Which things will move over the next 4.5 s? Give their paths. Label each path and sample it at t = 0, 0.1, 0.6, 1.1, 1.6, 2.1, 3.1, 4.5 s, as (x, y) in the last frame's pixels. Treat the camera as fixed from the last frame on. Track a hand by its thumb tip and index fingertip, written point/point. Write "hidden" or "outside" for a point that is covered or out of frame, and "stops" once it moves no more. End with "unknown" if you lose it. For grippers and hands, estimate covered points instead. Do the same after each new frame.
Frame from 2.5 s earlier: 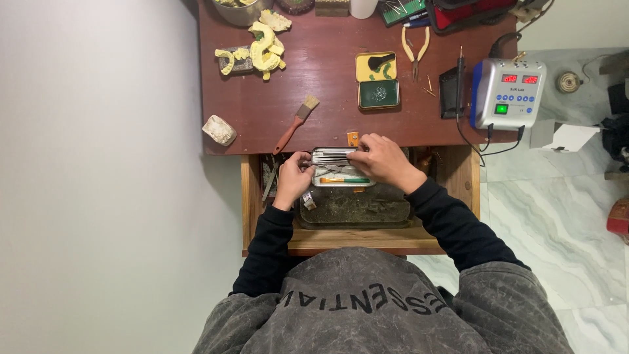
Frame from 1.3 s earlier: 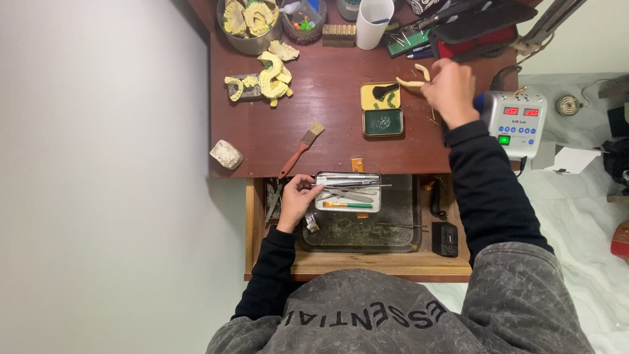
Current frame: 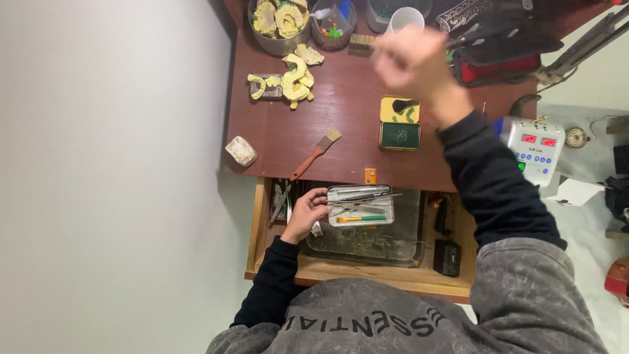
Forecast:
metal tin tray of hand tools: (360, 206) (359, 206) (338, 221) (292, 167) (236, 147) (238, 151) (231, 150) (230, 147)
paintbrush with red-brown handle: (316, 152) (316, 152) (334, 129) (372, 173) (335, 202) (340, 203) (322, 80) (292, 31)
yellow dental arch cast: (294, 67) (294, 67) (294, 67) (294, 67) (294, 67) (294, 67) (294, 67) (285, 13)
left hand: (331, 207)/(329, 191) (330, 209)/(327, 192) (308, 230)/(302, 211) (275, 194)/(263, 184) (219, 172)/(205, 164) (222, 179)/(211, 170) (256, 172)/(246, 160) (342, 215)/(343, 210)
right hand: (385, 50)/(375, 51) (337, 128)/(330, 122) (337, 140)/(325, 127) (359, 192)/(362, 189) (327, 219)/(331, 214) (334, 220)/(337, 216) (307, 98)/(319, 94) (286, 26)/(293, 34)

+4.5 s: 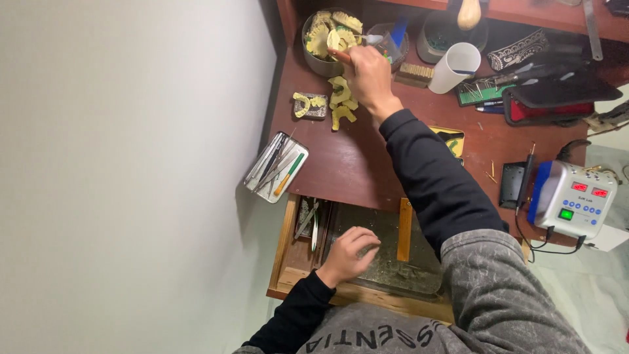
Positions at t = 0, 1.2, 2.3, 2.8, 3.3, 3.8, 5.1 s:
paintbrush with red-brown handle: (343, 58) (444, 249) (390, 185) (413, 150) (369, 83) (360, 82) (361, 89)
clear round plastic container: (389, 45) (384, 45) (381, 168) stops
yellow dental arch cast: (340, 41) (416, 214) (377, 174) (380, 178) stops
yellow dental arch cast: (339, 90) (339, 90) (339, 90) (339, 90) (351, 79) (344, 79) (380, 170)
left hand: (376, 248)/(378, 243) (386, 67)/(384, 65) (368, 193)/(376, 190) (342, 102)/(340, 99) (338, 91)/(343, 95) (331, 87)/(338, 86) (321, 95)/(323, 90)
right hand: (341, 55)/(347, 63) (421, 233)/(425, 234) (394, 188)/(395, 186) (405, 157)/(419, 163) (367, 108)/(378, 100) (363, 112)/(366, 102) (358, 117)/(372, 109)

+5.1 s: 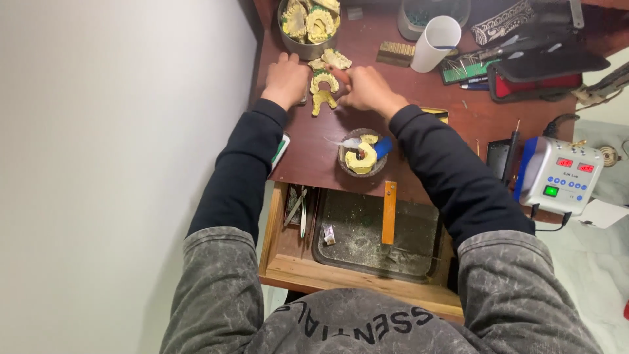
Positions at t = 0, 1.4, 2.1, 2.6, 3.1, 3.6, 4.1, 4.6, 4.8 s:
paintbrush with red-brown handle: (339, 75) (377, 76) (340, 62) (340, 61) (340, 52) outside (349, 22) (347, 46) (354, 47)
yellow dental cast with green wax: (323, 83) (323, 83) (323, 83) (323, 83) (321, 73) (309, 6) (307, 13) stops
left hand: (301, 82)/(304, 77) (287, 90)/(288, 90) (276, 84)/(283, 87) (371, 169)/(368, 175) (367, 160)/(366, 166) (368, 170)/(372, 166) (332, 136)/(330, 124) (314, 75)/(314, 72) (321, 75)/(316, 68)
right hand: (338, 104)/(351, 95) (368, 101)/(389, 92) (335, 87)/(350, 79) (331, 87)/(349, 78) (338, 76)/(351, 71) (327, 12)/(340, 14) (338, 31)/(355, 39) (349, 69)/(356, 62) (347, 75)/(359, 65)

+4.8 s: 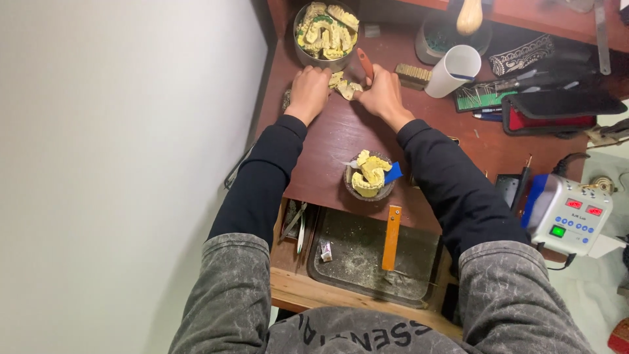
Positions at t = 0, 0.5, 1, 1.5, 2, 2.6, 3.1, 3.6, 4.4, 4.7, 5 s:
paintbrush with red-brown handle: (367, 67) (382, 34) (383, 41) (369, 59) (376, 25) (341, 67) (320, 75) (324, 79) (347, 84) (323, 80) (347, 89)
small ornate silver box: (288, 99) (288, 99) (288, 99) (288, 99) (288, 99) (288, 99) (288, 99) (303, 110) (300, 111) (286, 96) (288, 98)
flat pale yellow cast fragment: (348, 89) (343, 51) (346, 57) (358, 74) (366, 52) (324, 94) (302, 102) (309, 101) (304, 104) (288, 90) (290, 90)
small yellow cast fragment: (335, 80) (333, 80) (317, 81) (303, 81) (344, 91) (289, 72) (300, 94) (308, 97) hidden hidden hidden
left hand: (328, 90)/(324, 83) (330, 87)/(324, 86) (309, 78)/(308, 78) (306, 86)/(301, 81) (341, 96)/(337, 95) (287, 77)/(284, 81) (297, 101)/(294, 98) (303, 110)/(298, 106) (292, 121)/(297, 101) (279, 111)/(279, 92) (279, 108)/(281, 89)
right hand: (356, 94)/(370, 86) (354, 59)/(374, 58) (355, 66)/(377, 63) (374, 78)/(377, 77) (369, 47)/(382, 44) (340, 93)/(350, 89) (311, 105)/(324, 96) (319, 108)/(328, 96) (348, 97)/(353, 95) (318, 86)/(311, 81) (340, 98)/(334, 92)

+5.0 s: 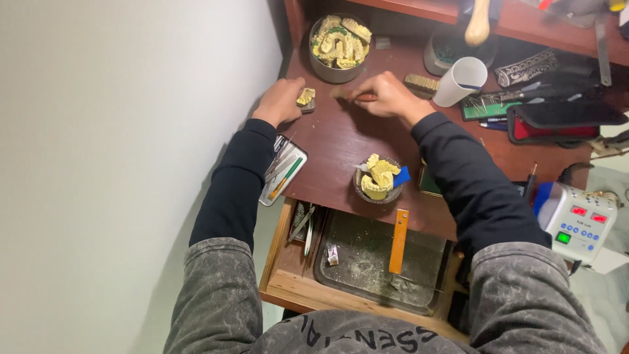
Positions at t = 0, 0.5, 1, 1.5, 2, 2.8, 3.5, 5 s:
paintbrush with red-brown handle: (362, 96) (457, 120) (430, 130) (398, 150) (412, 170) (372, 236) (385, 131) (363, 218)
clear round plastic container: (378, 179) (378, 179) (378, 184) (352, 154) (344, 114) (345, 102) (341, 99) (335, 107)
yellow dental arch cast: (376, 185) (376, 185) (376, 185) (352, 158) (345, 116) (346, 106) (343, 102) (334, 110)
small yellow dental arch cast: (385, 168) (385, 168) (385, 168) (359, 139) (349, 99) (350, 88) (347, 82) (339, 93)
left hand: (295, 113)/(298, 95) (328, 116)/(313, 102) (367, 195)/(352, 169) (345, 170)/(329, 141) (334, 125)/(322, 102) (333, 114)/(326, 91) (332, 111)/(324, 89) (328, 124)/(313, 99)
right hand: (355, 104)/(349, 98) (451, 118)/(450, 111) (429, 130)/(425, 122) (398, 156)/(392, 146) (418, 176)/(412, 172) (372, 250)/(370, 242) (386, 134)/(380, 125) (368, 227)/(363, 224)

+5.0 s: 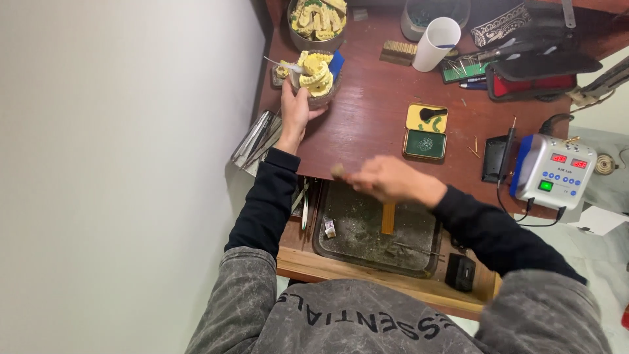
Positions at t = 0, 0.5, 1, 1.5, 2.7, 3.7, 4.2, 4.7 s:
paintbrush with red-brown handle: (352, 179) (377, 201) (389, 206) (465, 212) hidden hidden (480, 204) outside
clear round plastic container: (316, 76) (331, 89) stops
open yellow tin of green wax: (426, 132) (426, 132) (426, 132) (427, 135) (346, 147) stops
yellow dental arch cast: (316, 79) (332, 91) stops
small yellow dental arch cast: (319, 61) (336, 74) stops
thin brass tips: (475, 148) (475, 148) (475, 148) (475, 148) hidden (459, 152) (459, 199) (610, 174)
left hand: (310, 91)/(295, 69) (327, 100)/(310, 81) (326, 99)/(306, 83) (403, 142)/(399, 139) (327, 156)/(323, 154) (410, 172)/(410, 167) (457, 206)/(455, 192) (463, 218)/(467, 213)
right hand: (357, 187)/(353, 185) (378, 211)/(373, 209) (383, 210)/(380, 203) (475, 216)/(471, 211) (477, 144)/(473, 132) (457, 159)/(461, 160) (465, 193)/(461, 194) (605, 172)/(604, 172)

